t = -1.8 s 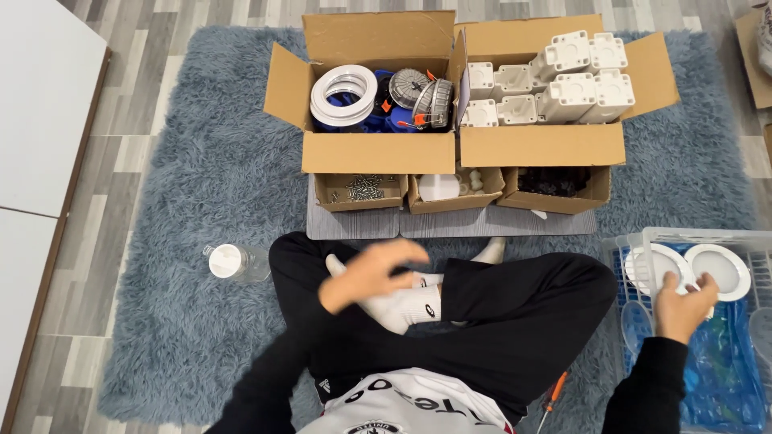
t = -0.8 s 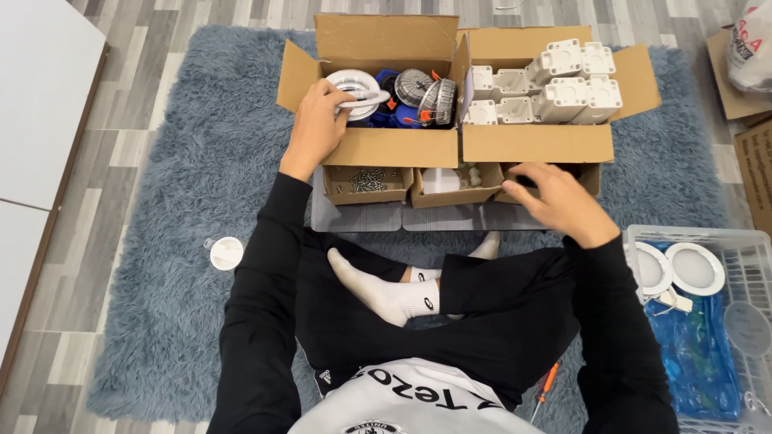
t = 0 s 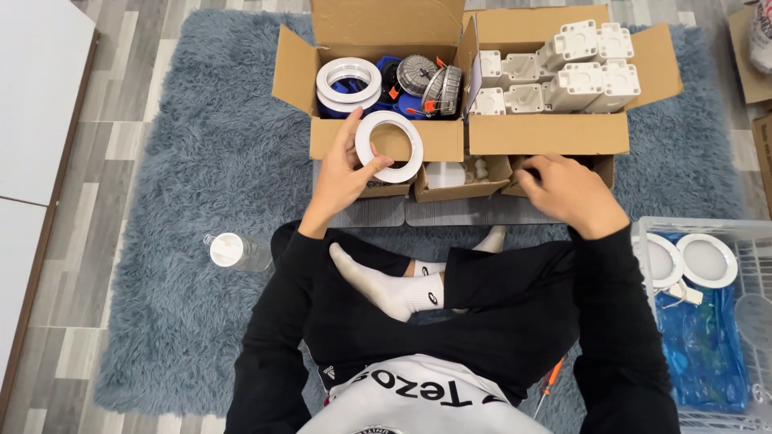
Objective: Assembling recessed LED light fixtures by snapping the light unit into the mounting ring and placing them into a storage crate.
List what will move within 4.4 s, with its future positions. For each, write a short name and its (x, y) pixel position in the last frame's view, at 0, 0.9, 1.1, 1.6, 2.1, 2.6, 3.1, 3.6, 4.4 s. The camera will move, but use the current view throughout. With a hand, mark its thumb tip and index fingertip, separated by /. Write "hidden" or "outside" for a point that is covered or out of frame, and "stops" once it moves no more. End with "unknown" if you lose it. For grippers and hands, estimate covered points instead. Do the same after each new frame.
white mounting ring: (388, 146) (406, 148) (407, 145) (410, 141) (410, 140) (417, 140) stops
frosted diffuser disc: hidden hidden hidden hidden hidden hidden hidden (465, 170) (439, 175)
left hand: (391, 157)/(358, 109) (402, 177)/(380, 135) (402, 174)/(380, 135) (405, 171)/(383, 133) (407, 170)/(383, 133) (414, 171)/(390, 136) (421, 175)/(392, 139) (421, 178)/(396, 139) (447, 203)/(449, 162)
right hand: (519, 171)/(525, 169) (434, 180)/(449, 193) (431, 177)/(446, 190) (430, 173)/(444, 186) (445, 173)/(460, 171) (439, 177)/(448, 188) (455, 173)/(463, 175) (487, 168)/(477, 159) (458, 183)/(461, 157)

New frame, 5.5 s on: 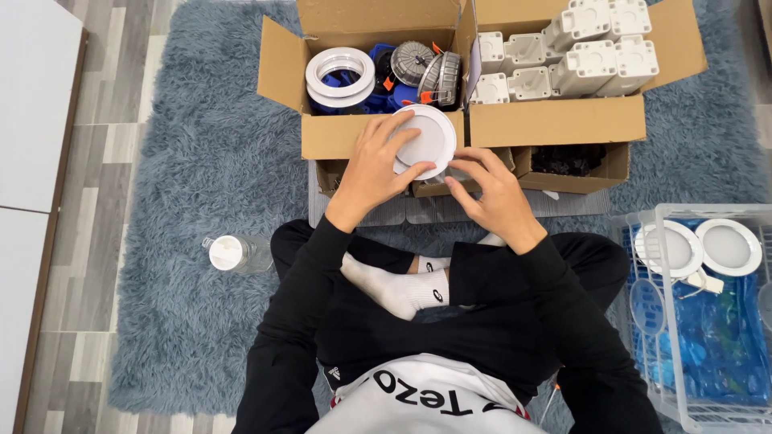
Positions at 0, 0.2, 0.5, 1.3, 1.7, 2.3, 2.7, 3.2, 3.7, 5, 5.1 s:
grey finned LED unit with orange clips: (443, 78) (443, 78) (443, 78) (440, 70) (432, 69) (423, 71) (446, 149) (446, 155) (434, 138) (420, 141) (423, 143)
left hand: (431, 163)/(419, 133) (426, 155)/(419, 135) (429, 157)/(421, 137) (447, 90)/(437, 53) (424, 77)/(416, 62) (413, 80)/(415, 57) (415, 135)/(435, 119) (425, 153)/(426, 130) (422, 144)/(419, 112) (415, 149)/(416, 113) (422, 165)/(432, 122)
right hand: (450, 179)/(451, 164) (448, 180)/(450, 164) (448, 180)/(450, 165) (454, 187)/(456, 168) (458, 186)/(459, 168) (479, 159)/(485, 132) (473, 164)/(480, 125) (453, 160)/(460, 145) (449, 132)/(456, 107) (432, 139)/(435, 118) (431, 139)/(435, 118)

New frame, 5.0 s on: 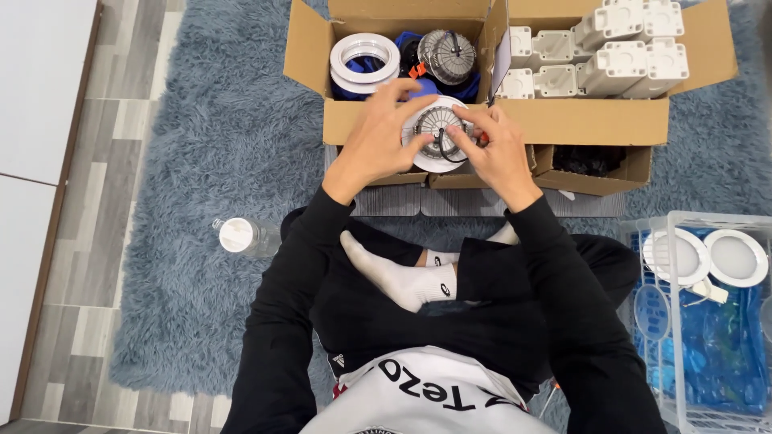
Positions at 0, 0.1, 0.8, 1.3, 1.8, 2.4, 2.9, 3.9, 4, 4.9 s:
white mounting ring: (437, 134) (440, 134) (459, 160) (475, 258) (480, 277) (483, 300) (491, 291) (754, 268) (748, 263) (762, 256)
frosted diffuser disc: hidden hidden hidden hidden hidden hidden (493, 293) (756, 268) (750, 263) (763, 256)
grey finned LED unit with orange clips: (439, 131) (443, 134) (447, 158) (456, 265) (461, 288) (469, 299) (460, 291) hidden hidden (738, 250)
left hand: (433, 140)/(437, 103) (439, 156)/(453, 113) (448, 195)/(456, 134) (464, 286)/(469, 224) (471, 304)/(472, 246) (470, 322)/(475, 259) (481, 317)/(483, 263) (394, 255)/(395, 240) (395, 255)/(394, 241) (429, 202)/(432, 186)
right hand: (450, 131)/(454, 110) (449, 131)/(454, 109) (467, 171)/(486, 124) (445, 303)/(473, 203) (458, 321)/(475, 218) (502, 331)/(484, 236) (492, 276)/(484, 256) (764, 279)/(760, 273) (758, 275)/(759, 268) (741, 261)/outside

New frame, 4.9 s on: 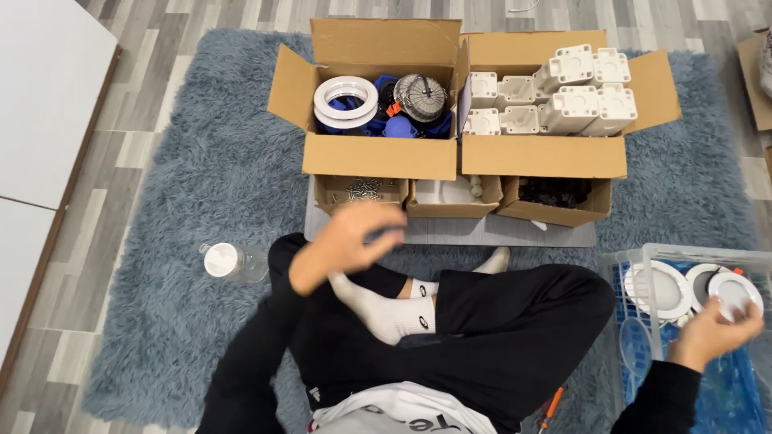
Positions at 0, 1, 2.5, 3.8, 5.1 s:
white mounting ring: (345, 98) (362, 100) (400, 158) (413, 167) (413, 161)
left hand: (398, 238)/(401, 223) (359, 120)/(358, 107) (403, 180)/(376, 148) (423, 200)/(396, 148) (418, 199)/(407, 151)
right hand: (717, 300)/(751, 300) (511, 222)/(502, 209) (441, 197)/(463, 184) (438, 154)/(438, 142) (428, 184)/(429, 161)

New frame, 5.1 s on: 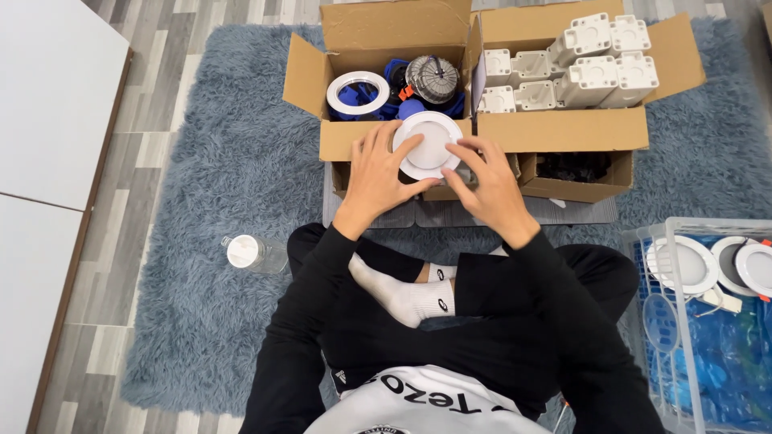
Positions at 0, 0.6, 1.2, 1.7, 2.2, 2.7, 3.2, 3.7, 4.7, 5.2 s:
white mounting ring: (428, 146) (433, 145) (433, 145) (433, 145) (433, 145) (433, 145) (433, 145) (433, 145) (437, 147) (450, 145)
grey finned LED unit with orange clips: (432, 78) (440, 68) (440, 50) (453, 204) (447, 214) (450, 191) (447, 147) (435, 138) (435, 142) (436, 145)
left hand: (434, 185)/(421, 137) (448, 87)/(434, 45) (445, 63)/(427, 13) (463, 232)/(453, 179) (452, 244)/(438, 186) (434, 196)/(436, 165) (433, 146)/(433, 121) (424, 139)/(421, 116) (430, 151)/(430, 116) (441, 174)/(446, 121)
right hand: (444, 169)/(445, 145) (494, 243)/(494, 226) (496, 238)/(495, 225) (483, 222)/(495, 182) (464, 216)/(463, 209) (466, 186)/(467, 179) (466, 140)/(464, 117) (453, 133)/(450, 118) (450, 142)/(449, 124) (445, 141)/(471, 108)

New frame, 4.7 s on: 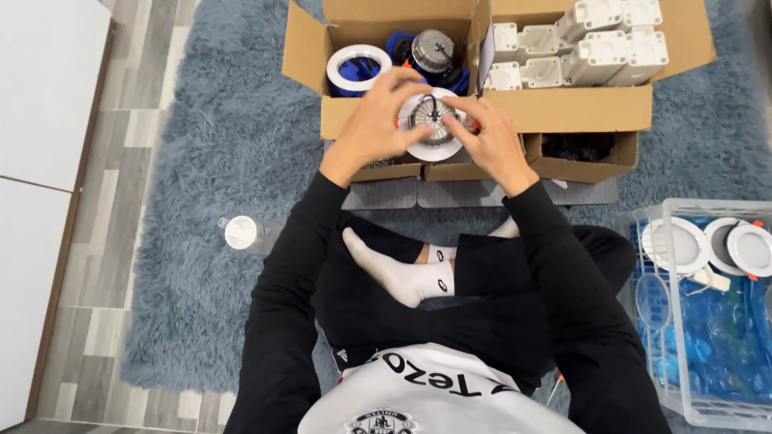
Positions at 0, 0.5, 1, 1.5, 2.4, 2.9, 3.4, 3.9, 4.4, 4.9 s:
white mounting ring: (434, 125) (448, 124) (466, 216) (454, 274) (417, 319) (384, 326) (427, 346) (476, 348) (511, 335) (491, 325)
grey finned LED unit with orange clips: (433, 121) (434, 124) (447, 211) (438, 272) (406, 322) (375, 327) (415, 347) (462, 347) (498, 336) (472, 327)
left hand: (427, 130)/(428, 93) (437, 155)/(444, 99) (456, 250)/(453, 177) (448, 314)/(445, 242) (421, 360)/(415, 298) (391, 362)/(387, 298) (423, 378)/(423, 321) (466, 380)/(475, 322) (501, 371)/(513, 310) (480, 361)/(480, 300)
right hand: (448, 121)/(447, 102) (443, 120)/(470, 86) (447, 262)/(473, 160) (438, 320)/(460, 217) (412, 371)/(425, 274) (372, 371)/(393, 276) (417, 390)/(436, 293) (465, 389)/(493, 292) (495, 367)/(525, 281) (484, 368)/(491, 273)

